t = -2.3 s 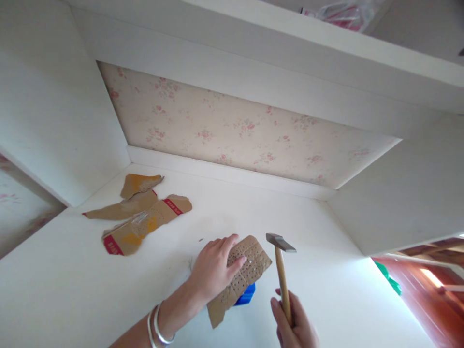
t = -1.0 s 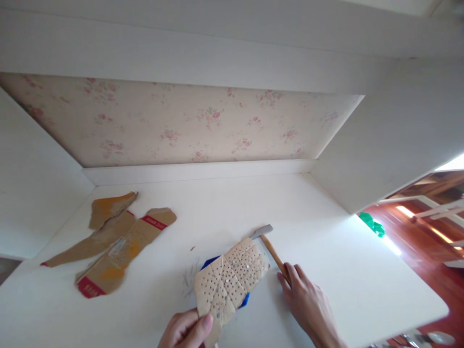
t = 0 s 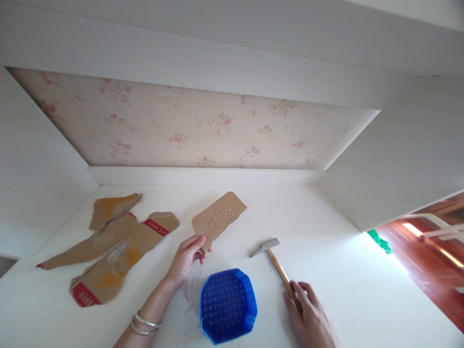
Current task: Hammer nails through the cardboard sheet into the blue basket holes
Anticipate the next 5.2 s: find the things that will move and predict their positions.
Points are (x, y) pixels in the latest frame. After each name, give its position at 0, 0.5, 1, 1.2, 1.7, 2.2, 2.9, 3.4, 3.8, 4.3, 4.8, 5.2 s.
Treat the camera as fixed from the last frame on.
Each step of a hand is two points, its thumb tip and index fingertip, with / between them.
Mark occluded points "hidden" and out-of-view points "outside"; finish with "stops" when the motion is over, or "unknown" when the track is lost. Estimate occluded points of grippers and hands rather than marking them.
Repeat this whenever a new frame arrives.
perforated cardboard sheet: (219, 217) (227, 225) (227, 223) (230, 230) (229, 230) (226, 230) stops
wooden-handled hammer: (281, 275) (282, 275) (286, 286) stops
left hand: (207, 238)/(208, 246) (208, 241)/(208, 254) (207, 241)/(208, 254) (208, 243)/(208, 256) (208, 245)/(209, 243) (203, 235)/(209, 232) (200, 235)/(210, 235) (195, 235)/(205, 230) (198, 237)/(205, 232) (199, 237)/(206, 234) (199, 236)/(208, 240) (197, 235)/(210, 237)
right hand: (288, 294)/(286, 284) (278, 292)/(274, 280) (240, 235)/(238, 232) (240, 236)/(242, 233) (242, 236)/(234, 235) (237, 235)/(231, 242) (233, 239)/(230, 249) (240, 238)/(229, 245) (239, 236)/(231, 245) (239, 236)/(233, 249) stops

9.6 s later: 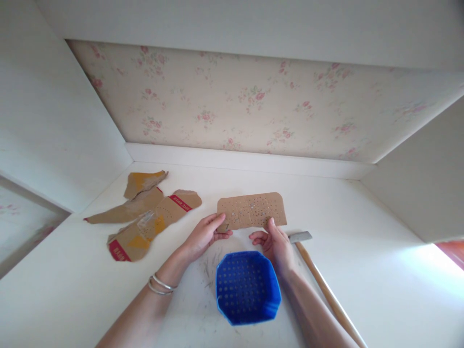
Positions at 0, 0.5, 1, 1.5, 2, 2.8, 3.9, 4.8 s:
perforated cardboard sheet: (252, 211) (252, 211) (253, 214) (263, 209) (260, 209) (253, 211) (244, 213) (243, 214)
small metal nail: hidden hidden hidden hidden (223, 213) (235, 239) stops
left hand: (227, 216)/(228, 219) (230, 217)/(228, 226) (231, 224)/(232, 233) (226, 222)/(229, 219) (221, 215)/(223, 217) (236, 228)/(232, 222) (223, 216)/(230, 211) (223, 215)/(230, 212)
right hand: (269, 218)/(267, 230) (267, 221)/(260, 238) (257, 224)/(250, 226) (266, 221)/(256, 221) (265, 220)/(260, 223) (258, 223)/(250, 228) (257, 224)/(253, 234) (255, 225)/(253, 235)

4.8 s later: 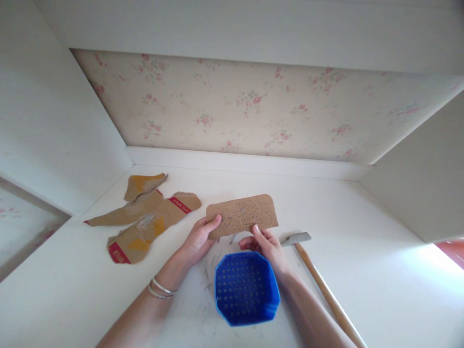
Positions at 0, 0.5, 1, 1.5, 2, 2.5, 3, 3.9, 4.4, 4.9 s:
right hand: (254, 226)/(251, 236) (254, 225)/(250, 240) (263, 221)/(251, 224) (264, 220)/(253, 223) (261, 221)/(253, 228) (265, 222)/(252, 223) (260, 223)/(257, 245) (261, 224)/(252, 239) (263, 220)/(257, 226) (261, 221)/(256, 227)

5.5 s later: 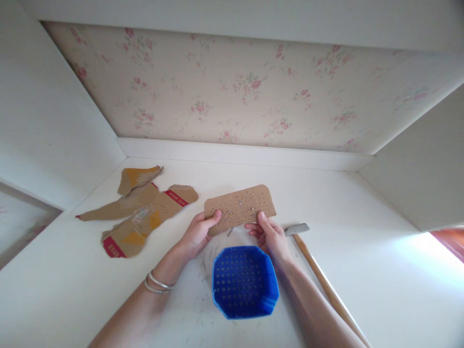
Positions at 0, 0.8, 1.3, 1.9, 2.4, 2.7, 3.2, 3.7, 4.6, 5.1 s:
left hand: (223, 212)/(227, 208) (224, 214)/(229, 210) (224, 215)/(229, 211) (224, 214)/(228, 210) (220, 209)/(224, 206) (227, 217)/(230, 212) (227, 219)/(225, 220) (224, 218)/(223, 217) stops
right hand: (258, 213)/(253, 219) (260, 215)/(256, 228) (258, 217)/(263, 240) (256, 217)/(258, 241) (252, 217)/(258, 212) (251, 217)/(252, 214) (247, 220)/(243, 225) (245, 216)/(241, 215) (247, 222)/(242, 222) (248, 220)/(243, 220)

